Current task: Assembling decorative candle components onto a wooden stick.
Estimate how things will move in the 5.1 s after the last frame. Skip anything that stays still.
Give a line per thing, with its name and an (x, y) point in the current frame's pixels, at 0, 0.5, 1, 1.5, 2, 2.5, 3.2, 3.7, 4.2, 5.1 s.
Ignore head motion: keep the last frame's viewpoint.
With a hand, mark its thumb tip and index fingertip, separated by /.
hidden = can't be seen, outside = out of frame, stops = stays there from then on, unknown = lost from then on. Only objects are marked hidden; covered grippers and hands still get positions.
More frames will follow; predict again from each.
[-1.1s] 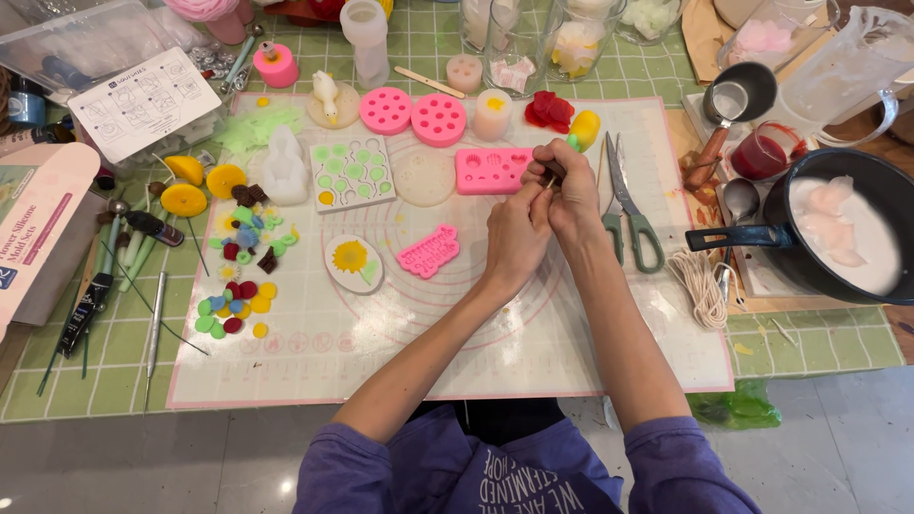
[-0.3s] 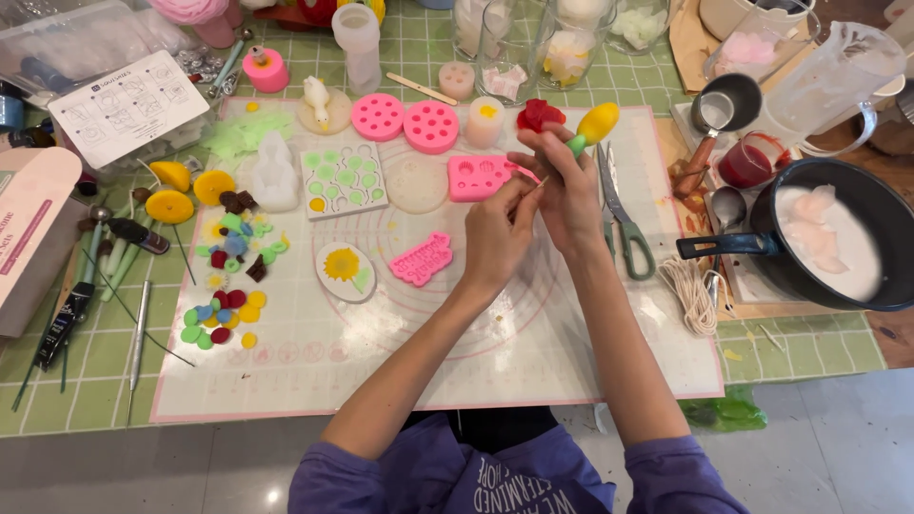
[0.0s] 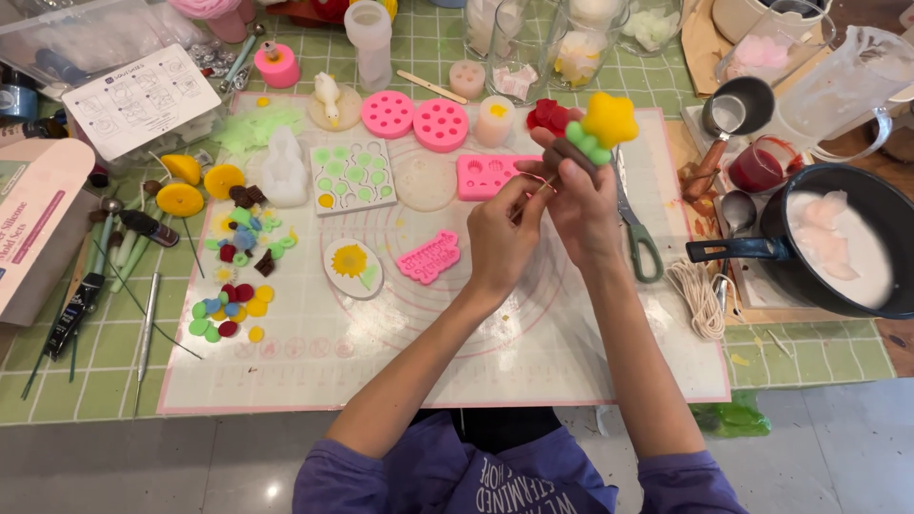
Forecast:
yellow flower candle with green leaves and brown base: (590, 138) (600, 152) (614, 168) (588, 239) (583, 148) (594, 158) (593, 154) (596, 157) (611, 145) (608, 150)
thin wooden stick: (543, 183) (558, 194) (544, 203) (547, 199) (551, 194) (558, 201) (560, 197) (561, 200) (570, 195) (569, 196)
left hand: (543, 189)/(543, 193) (551, 199)/(552, 199) (548, 204)/(549, 194) (540, 217)/(543, 219) (544, 208)/(535, 212) (549, 214)/(546, 214) (552, 212)/(546, 217) (548, 215)/(544, 221) (553, 217)/(546, 220) (556, 222)/(551, 233)
right hand: (570, 164)/(564, 119) (566, 155)/(571, 149) (558, 170)/(573, 157) (526, 224)/(549, 211) (557, 148)/(560, 153) (571, 155)/(577, 163) (570, 154)/(577, 163) (572, 154)/(578, 159) (585, 144)/(589, 146) (586, 147)/(593, 154)

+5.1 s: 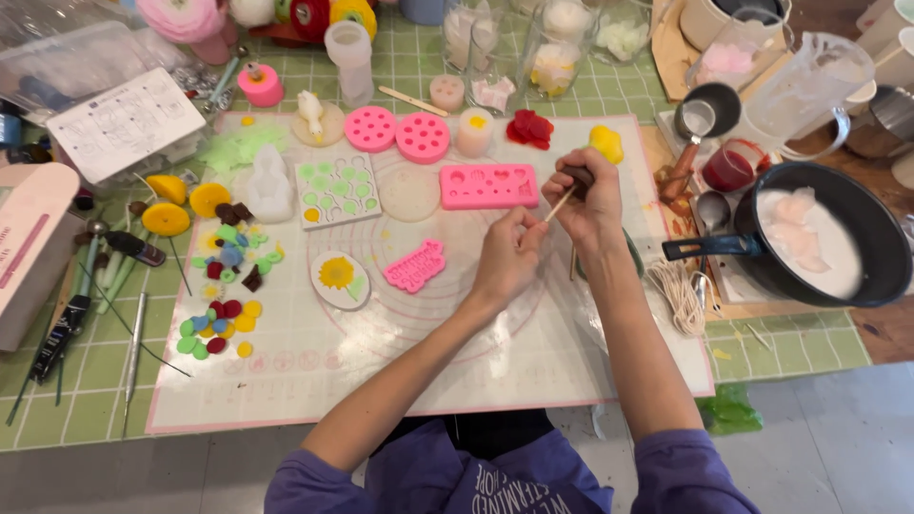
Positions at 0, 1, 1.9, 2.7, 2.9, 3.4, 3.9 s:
yellow flower candle with green leaves and brown base: (594, 158) (530, 130) (573, 150) (535, 155) (535, 159) (532, 156) (515, 158)
thin wooden stick: (558, 204) (491, 158) (545, 199) (531, 216) (525, 224) (519, 222) (507, 218)
left hand: (546, 230)/(542, 241) (475, 179)/(473, 161) (537, 222)/(543, 240) (526, 233)/(533, 260) (530, 239)/(534, 266) (512, 237)/(520, 265) (504, 235)/(511, 261)
right hand: (572, 157)/(579, 162) (517, 93)/(509, 113) (542, 159)/(548, 163) (514, 163)/(522, 167) (515, 160)/(522, 165) (506, 162)/(517, 163) (495, 162)/(506, 167)

